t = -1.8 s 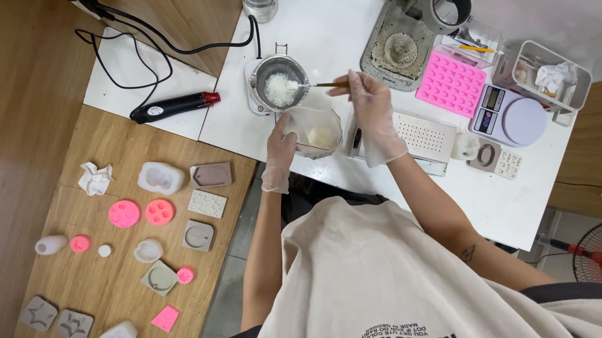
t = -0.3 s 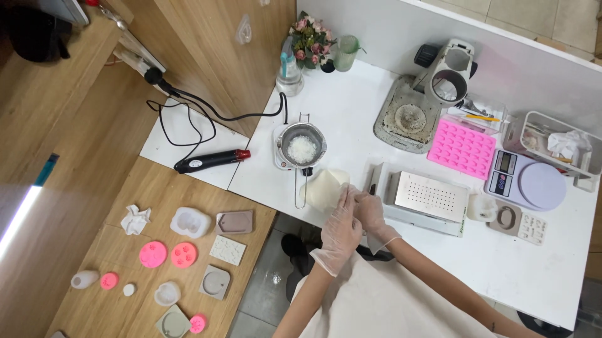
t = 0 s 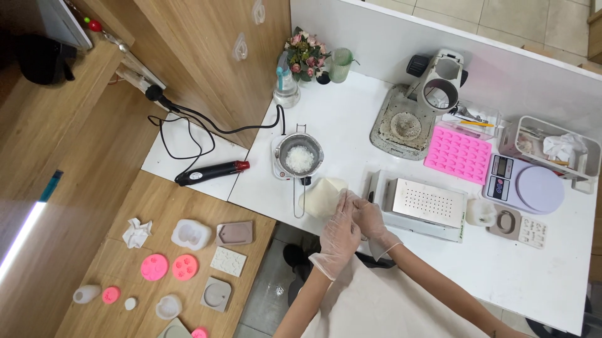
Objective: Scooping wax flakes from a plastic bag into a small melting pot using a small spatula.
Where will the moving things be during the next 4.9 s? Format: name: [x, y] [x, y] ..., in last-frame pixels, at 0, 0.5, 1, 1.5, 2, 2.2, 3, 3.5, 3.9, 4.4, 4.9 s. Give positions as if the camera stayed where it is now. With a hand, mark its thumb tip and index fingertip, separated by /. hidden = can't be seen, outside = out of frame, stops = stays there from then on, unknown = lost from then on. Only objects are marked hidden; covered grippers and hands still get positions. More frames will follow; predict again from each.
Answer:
clear plastic bag of wax flakes: [325, 198] [344, 206] [342, 205] [333, 203] [334, 202] [337, 203] [326, 197] [343, 209] [342, 206] [330, 204] [325, 203]
small gold spoon spatula: hidden [353, 203] [366, 198] [335, 152] [342, 167] [358, 194] [357, 204] [356, 209] [362, 201] [346, 179] [317, 156]
left hand: [350, 224]/[350, 194] [343, 221]/[343, 187] [322, 210]/[317, 186] [316, 206]/[310, 183] [317, 207]/[311, 184] [320, 207]/[315, 182] [349, 226]/[350, 195] [343, 224]/[344, 191] [329, 213]/[325, 183] [308, 205]/[304, 182] [305, 207]/[300, 183]
right hand: [347, 206]/[351, 210] [363, 195]/[363, 202] [390, 188]/[378, 195] [352, 145]/[346, 150] [355, 162]/[355, 165] [373, 189]/[376, 194] [345, 208]/[350, 214] [369, 201]/[363, 206] [385, 190]/[373, 197] [370, 165]/[360, 176] [322, 154]/[322, 155]

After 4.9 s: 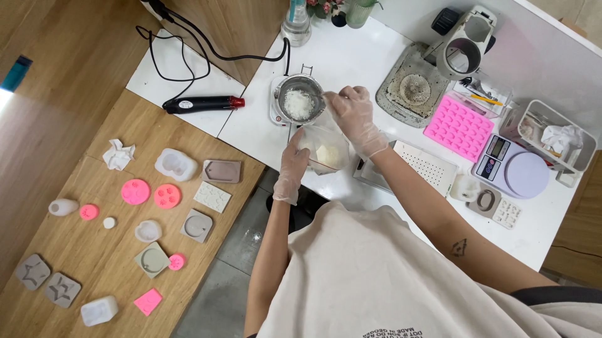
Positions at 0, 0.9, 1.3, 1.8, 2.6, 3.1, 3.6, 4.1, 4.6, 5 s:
clear plastic bag of wax flakes: [325, 150] [322, 148] [320, 150] [336, 156] [324, 148] [329, 152] [323, 152] [321, 151] [333, 157] [334, 154]
small gold spoon spatula: [322, 97] hidden hidden [354, 155] [331, 100] [348, 112] [340, 170] [343, 166] [346, 162] [352, 153]
left hand: [303, 152]/[300, 126] [339, 177]/[343, 146] [339, 177]/[341, 147] [322, 165]/[322, 131] [303, 147]/[302, 124] [311, 156]/[308, 128] [335, 178]/[338, 147] [340, 184]/[344, 152] [331, 177]/[337, 142] [313, 157]/[311, 124]
right hand: [328, 95]/[328, 96] [343, 159]/[346, 162] [343, 155]/[343, 162] [374, 147]/[363, 152] [349, 90]/[345, 99] [368, 105]/[362, 111] [346, 165]/[348, 166] [341, 161]/[342, 167] [366, 156]/[354, 161] [383, 145]/[369, 153]

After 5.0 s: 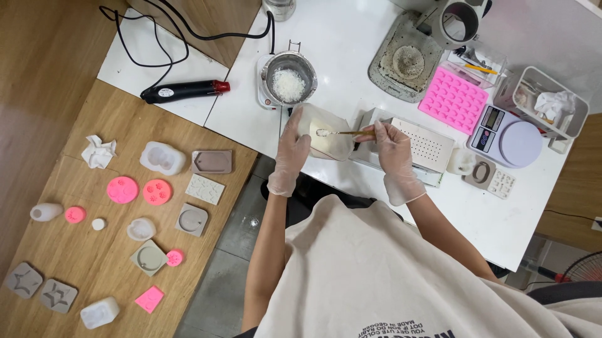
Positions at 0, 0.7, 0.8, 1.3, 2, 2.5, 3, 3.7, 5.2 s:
clear plastic bag of wax flakes: [327, 134] [325, 127] [325, 128] [332, 141] [322, 143] [320, 143] [346, 145] [331, 131] [316, 137]
small gold spoon spatula: [346, 132] [317, 71] [318, 71] [354, 138] hidden hidden [366, 143] [344, 80] hidden
left hand: [306, 139]/[301, 104] [304, 130]/[301, 103] [304, 132]/[301, 105] [318, 152]/[312, 113] [346, 174]/[353, 144] [345, 174]/[349, 141] [331, 157]/[331, 119] [309, 132]/[308, 107] [344, 176]/[349, 145]
right hand: [378, 122]/[365, 131] [320, 69]/[324, 70] [322, 67]/[326, 68] [372, 128]/[376, 134] [354, 157]/[354, 155] [351, 150]/[352, 152] [395, 137]/[381, 142] [372, 71]/[362, 77] [341, 155]/[345, 162]

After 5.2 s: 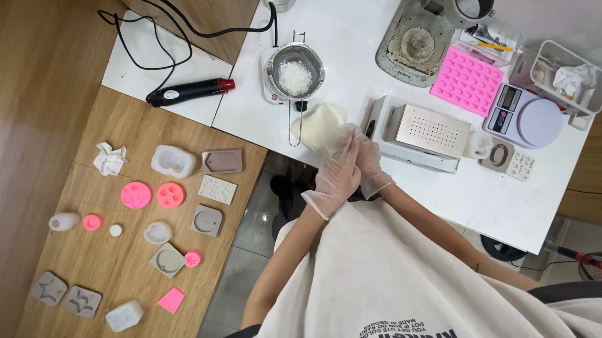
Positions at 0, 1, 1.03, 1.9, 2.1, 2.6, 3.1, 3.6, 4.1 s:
clear plastic bag of wax flakes: [323, 129] [331, 132] [333, 132] [330, 131] [332, 131] [334, 130] [331, 134] [323, 130] [338, 138]
small gold spoon spatula: hidden [351, 144] [351, 144] [357, 87] [334, 70] [349, 84] [347, 138] stops
left hand: [351, 168]/[357, 136] [342, 156]/[345, 121] [340, 155]/[344, 120] [311, 133]/[305, 105] [311, 134]/[309, 110] [316, 135]/[311, 105] [343, 157]/[342, 122] [347, 161]/[346, 127] [341, 157]/[343, 120]
right hand: [349, 146]/[353, 153] [365, 136]/[358, 142] [369, 136]/[360, 142] [393, 74]/[376, 87] [353, 60]/[349, 66] [372, 72]/[366, 78] [354, 136]/[356, 135] [340, 140]/[347, 144] [362, 129]/[356, 135]

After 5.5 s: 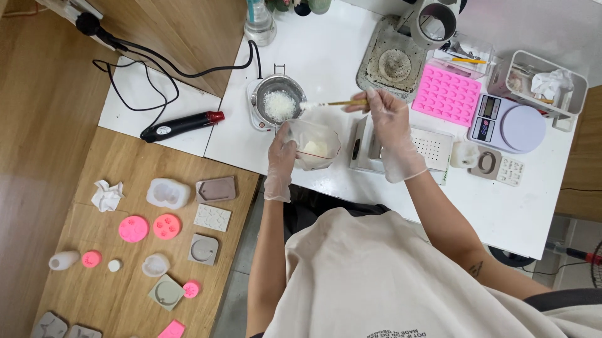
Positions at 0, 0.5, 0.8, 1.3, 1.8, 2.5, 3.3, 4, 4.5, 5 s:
small gold spoon spatula: [334, 103] [302, 101] [328, 103] hidden hidden [336, 147] [308, 86] [337, 141] [322, 156] [325, 159]
left hand: [294, 146]/[287, 122] [293, 150]/[286, 123] [297, 151]/[289, 125] [328, 171]/[329, 136] [331, 175]/[333, 143] [301, 152]/[300, 120] [291, 143]/[288, 121] [296, 152]/[291, 122] [318, 170]/[316, 136] [315, 170]/[315, 136]
right hand: [371, 89]/[356, 98] [309, 100]/[311, 98] [348, 96]/[343, 101] [332, 150]/[334, 153] [325, 154]/[329, 159] [363, 139]/[352, 144] [327, 79]/[323, 82] [354, 132]/[353, 136] [325, 159]/[325, 153] [335, 162]/[337, 155]

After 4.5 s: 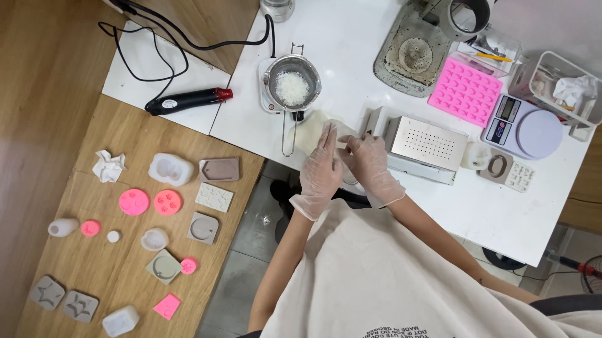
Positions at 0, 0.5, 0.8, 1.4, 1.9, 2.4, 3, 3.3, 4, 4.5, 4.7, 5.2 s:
clear plastic bag of wax flakes: [322, 137] [326, 140] [328, 142] [325, 138] [324, 137] [322, 135] [326, 138] [337, 142] [325, 132] [325, 139] stops
small gold spoon spatula: [339, 146] [341, 148] [345, 163] [346, 164] [347, 160] [347, 154] [346, 146] [349, 142] [340, 99] [317, 92] [353, 102] [340, 146]
left hand: [334, 162]/[335, 126] [331, 162]/[334, 126] [332, 162]/[335, 128] [339, 164]/[344, 133] [341, 166]/[346, 134] [342, 165]/[347, 132] [341, 165]/[346, 131] [330, 159]/[336, 124] [301, 138]/[300, 108] [305, 141]/[303, 112] [308, 143]/[305, 112] [331, 165]/[333, 126]
right hand: [341, 149]/[342, 143] [352, 152]/[353, 145] [358, 160]/[365, 157] [359, 171]/[370, 164] [359, 162]/[364, 157] [346, 153]/[346, 152] [348, 143]/[345, 151] [372, 138]/[364, 148] [372, 94]/[363, 106] [336, 98]/[338, 100] [383, 105]/[376, 113] [350, 147]/[352, 149]

